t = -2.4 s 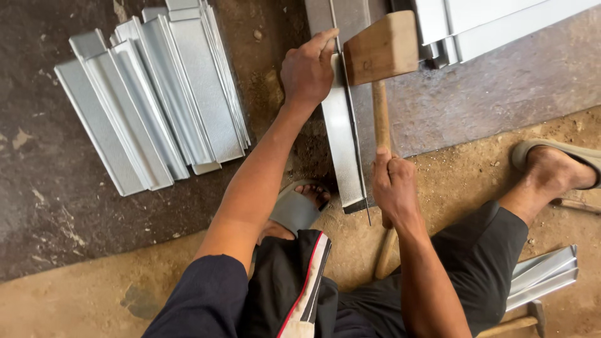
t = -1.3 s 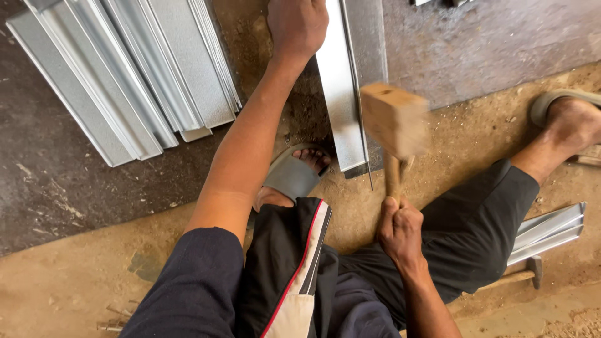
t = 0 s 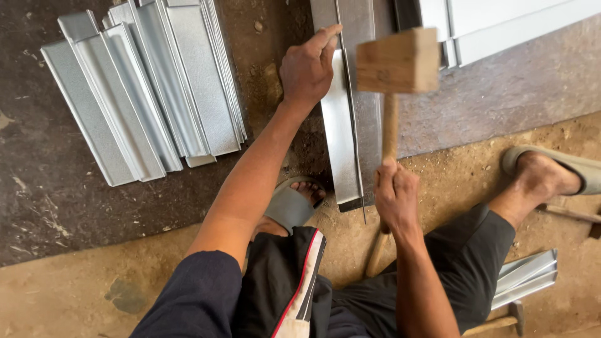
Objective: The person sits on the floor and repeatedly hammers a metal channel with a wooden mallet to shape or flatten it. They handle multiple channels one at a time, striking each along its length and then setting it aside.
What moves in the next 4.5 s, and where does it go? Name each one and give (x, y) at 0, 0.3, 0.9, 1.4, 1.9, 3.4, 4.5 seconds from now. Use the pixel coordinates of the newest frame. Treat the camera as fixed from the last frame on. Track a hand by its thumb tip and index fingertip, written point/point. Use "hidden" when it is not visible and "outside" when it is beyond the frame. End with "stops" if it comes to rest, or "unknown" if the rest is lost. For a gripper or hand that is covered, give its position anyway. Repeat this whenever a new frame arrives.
wooden mallet: (393, 92) (392, 105) (417, 88) (392, 81) (441, 140) (397, 162) (458, 189)
silver sheet-metal channel: (342, 129) (344, 124) (351, 120) (351, 121) (343, 109) (344, 114) (351, 126)
long thin metal strip: (350, 101) (355, 97) (360, 91) (360, 95) (357, 93) (359, 101) hidden
left hand: (335, 41)/(339, 26) (332, 43)/(339, 23) (338, 41)/(346, 16) (339, 40)/(341, 13) (338, 96)/(315, 65) (335, 93)/(315, 62) (375, 150)/(387, 133)
right hand: (387, 164)/(381, 190) (393, 173)/(379, 198) (400, 159)/(390, 185) (396, 156)/(393, 186) (405, 198)/(389, 218) (386, 215)/(383, 229) (360, 177)/(365, 180)

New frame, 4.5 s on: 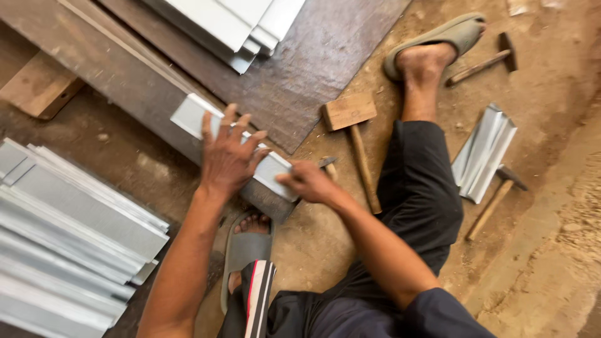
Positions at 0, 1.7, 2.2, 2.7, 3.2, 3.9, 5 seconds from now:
wooden mallet: (354, 130) (333, 162) (337, 186) (334, 185) (307, 165) (330, 149) (319, 160)
silver sheet-metal channel: (235, 147) (250, 141) (253, 143) (254, 142) (260, 140) (251, 133) (260, 134)
long thin metal strip: hidden (281, 161) (285, 164) (278, 160) (265, 140) (251, 130) (254, 128)
left hand: (269, 150)/(264, 132) (257, 133)/(245, 143) (257, 134)/(246, 138) (256, 131)/(251, 130) (254, 127)/(248, 128) (227, 99)/(220, 106) (228, 99)/(223, 100)
right hand: (278, 178)/(288, 176) (363, 218)/(367, 233) (371, 235)/(370, 246) (365, 234)/(367, 246) (347, 212)/(352, 224) (334, 203)/(338, 214) (355, 194)/(370, 205)

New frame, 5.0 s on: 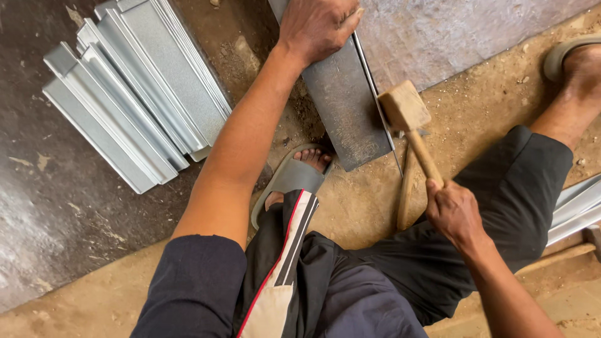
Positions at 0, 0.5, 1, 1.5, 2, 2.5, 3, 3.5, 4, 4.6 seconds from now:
wooden mallet: (410, 127) (426, 109) (453, 22) (422, 4) outside outside (405, 31) (422, 49) (415, 72) (392, 93)
long thin metal strip: (363, 61) (353, 37) (357, 40) (356, 33) (356, 33) (356, 38) (358, 45) (359, 56) (358, 54) (359, 60)
left hand: (356, 14)/(348, 13) (382, 108)/(372, 97) (387, 104)/(375, 94) (389, 103)/(376, 90) (387, 101)/(377, 89) (388, 97)/(375, 90) (382, 98)/(375, 92) (396, 141)/(388, 136) (384, 137)/(381, 135) (381, 102)/(385, 97)
right hand: (430, 179)/(438, 196) (428, 171)/(420, 192) (414, 113)/(407, 139) (408, 100)/(403, 126) (404, 96)/(402, 118) (410, 99)/(406, 121) (408, 119)/(409, 143) (416, 136)/(409, 151) (417, 160)/(414, 177) (407, 157)/(417, 178)

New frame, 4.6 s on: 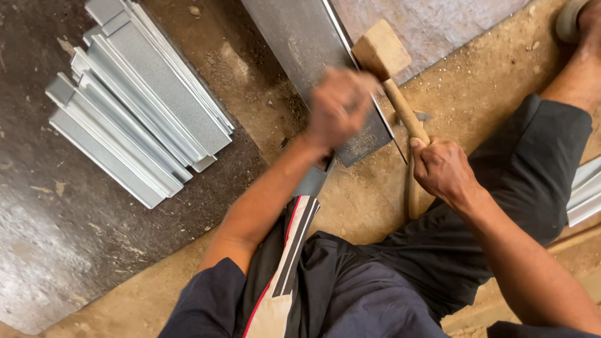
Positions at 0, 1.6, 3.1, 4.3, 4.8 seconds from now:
wooden mallet: (391, 80) (419, 147) (360, 26) (399, 79) (423, 125)
silver sheet-metal channel: (360, 73) hidden (319, 85) (311, 61) (312, 65)
long thin metal strip: (349, 52) hidden (305, 26) (320, 43) hidden
right hand: (414, 145)/(427, 165) (434, 204)/(432, 218) (370, 111)/(378, 139) (397, 148)/(399, 166) (414, 180)/(412, 197)

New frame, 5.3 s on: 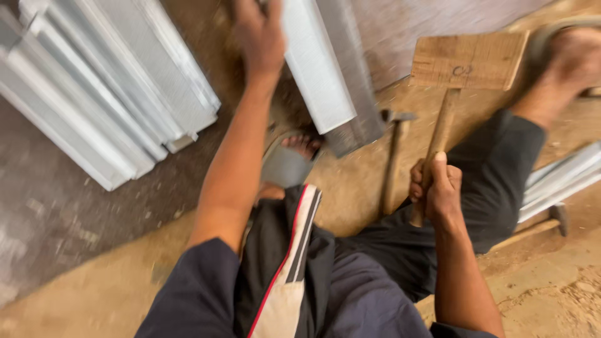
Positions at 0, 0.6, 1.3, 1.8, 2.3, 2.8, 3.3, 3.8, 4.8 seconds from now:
silver sheet-metal channel: (312, 56) (321, 114) (557, 240) hidden hidden hidden hidden hidden hidden
silver sheet-metal channel: hidden hidden hidden hidden hidden outside (306, 24) (308, 38) (309, 57)
long thin metal strip: hidden outside (231, 88) (262, 90) (304, 18) outside (317, 16) (303, 17) (325, 46)
left hand: outside (159, 4)/outside (111, 17)/(131, 39) (187, 18)/(203, 44) (181, 31)/(169, 20) (145, 60)/(144, 71) (308, 45)/(268, 7) (304, 58)/(276, 22) (325, 26)/outside
right hand: (426, 154)/(414, 174) (340, 173)/(375, 167) (509, 247)/(519, 266) unknown

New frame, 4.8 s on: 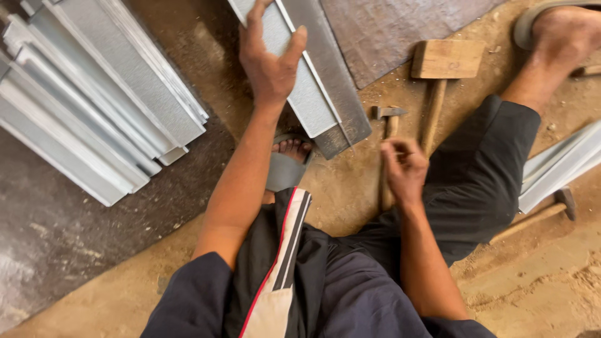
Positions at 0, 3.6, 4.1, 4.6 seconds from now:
wooden mallet: (440, 80) (363, 103) (348, 125) (371, 101)
long thin metal strip: (302, 52) (303, 51) (303, 55) (296, 36)
left hand: (300, 33)/outside (300, 29)/(276, 9) (300, 29)/(277, 14) outside
right hand: (386, 146)/(388, 145) (375, 172)/(368, 196) (370, 179)/(372, 188) (371, 162)/(370, 174)

